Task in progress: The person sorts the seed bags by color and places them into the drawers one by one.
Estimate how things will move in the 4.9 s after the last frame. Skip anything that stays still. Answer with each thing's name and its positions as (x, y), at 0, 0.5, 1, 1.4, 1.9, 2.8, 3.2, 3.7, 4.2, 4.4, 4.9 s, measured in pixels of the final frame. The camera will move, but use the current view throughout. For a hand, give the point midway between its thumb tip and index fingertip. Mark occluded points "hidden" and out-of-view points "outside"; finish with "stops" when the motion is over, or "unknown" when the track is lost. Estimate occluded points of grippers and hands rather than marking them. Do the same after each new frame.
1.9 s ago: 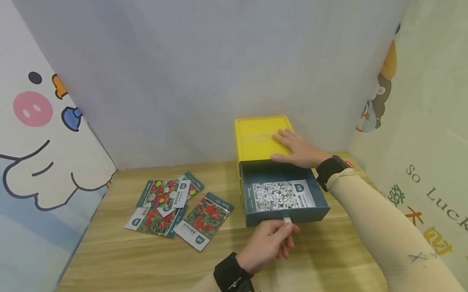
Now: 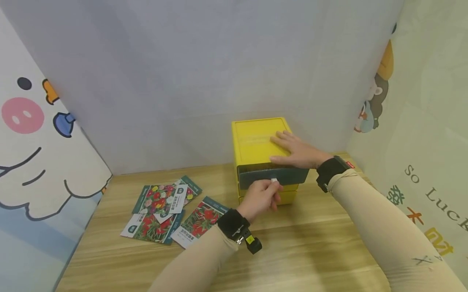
dark teal drawer: (273, 176) (269, 171) (271, 169) (272, 168) (258, 170) stops
yellow drawer: (285, 188) (285, 188) (285, 188) (285, 188) (285, 188) (266, 186) (266, 187) (267, 187) (268, 189) (269, 190) (270, 193)
left hand: (276, 184) (273, 178) (273, 178) (272, 178) (271, 196) (268, 188) (268, 188) (268, 187) (269, 190) (270, 192) (272, 198)

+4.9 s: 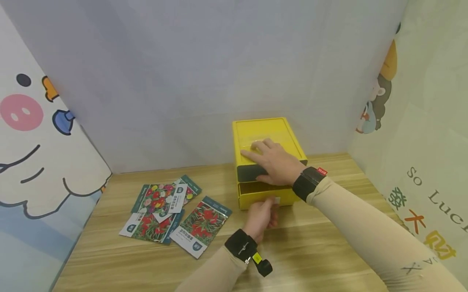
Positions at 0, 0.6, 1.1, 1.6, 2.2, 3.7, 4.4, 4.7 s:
yellow drawer: (270, 194) (273, 200) (275, 206) (277, 211) stops
left hand: (272, 199) (275, 211) (278, 220) (279, 231) (280, 239) (233, 246) (183, 239) (184, 239)

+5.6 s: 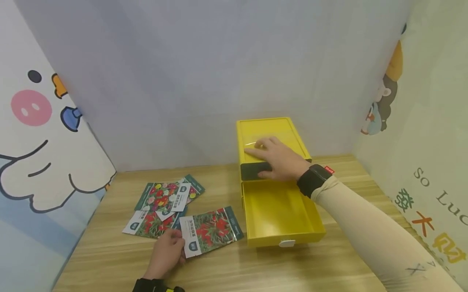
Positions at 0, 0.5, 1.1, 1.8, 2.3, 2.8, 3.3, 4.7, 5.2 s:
red flower seed packet: (211, 231) (205, 220) (198, 207) (212, 207) (217, 207) (229, 209) (242, 211) (268, 215) (274, 214)
left hand: (183, 232) (177, 223) (164, 211) (176, 209) (184, 207) (197, 205) (213, 206) (238, 211) (243, 212)

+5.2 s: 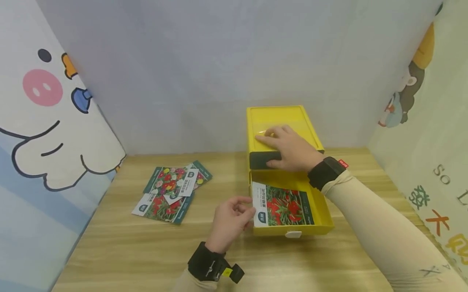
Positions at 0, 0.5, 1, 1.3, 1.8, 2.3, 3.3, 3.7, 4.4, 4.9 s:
red flower seed packet: (159, 208) (159, 208) (159, 208) (159, 208) (159, 208) (164, 205) (167, 212) (180, 220) (213, 224) (212, 223)
left hand: (250, 202) (249, 202) (198, 203) (156, 205) (149, 201) (152, 203) (159, 214) (167, 229) (193, 225) (187, 218)

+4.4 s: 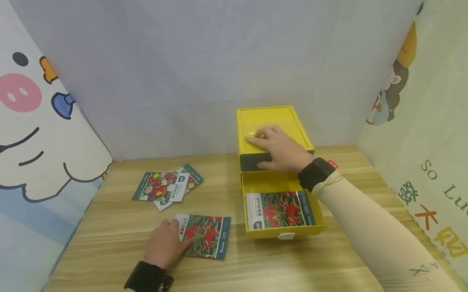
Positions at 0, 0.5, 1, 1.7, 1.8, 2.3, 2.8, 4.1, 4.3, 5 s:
red flower seed packet: (201, 235) (201, 234) (204, 234) (202, 232) (200, 230) (198, 228) (195, 218) (220, 200) (227, 201) (243, 205)
left hand: (185, 230) (179, 224) (183, 229) (180, 226) (180, 225) (177, 218) (172, 208) (191, 189) (198, 191) (216, 191)

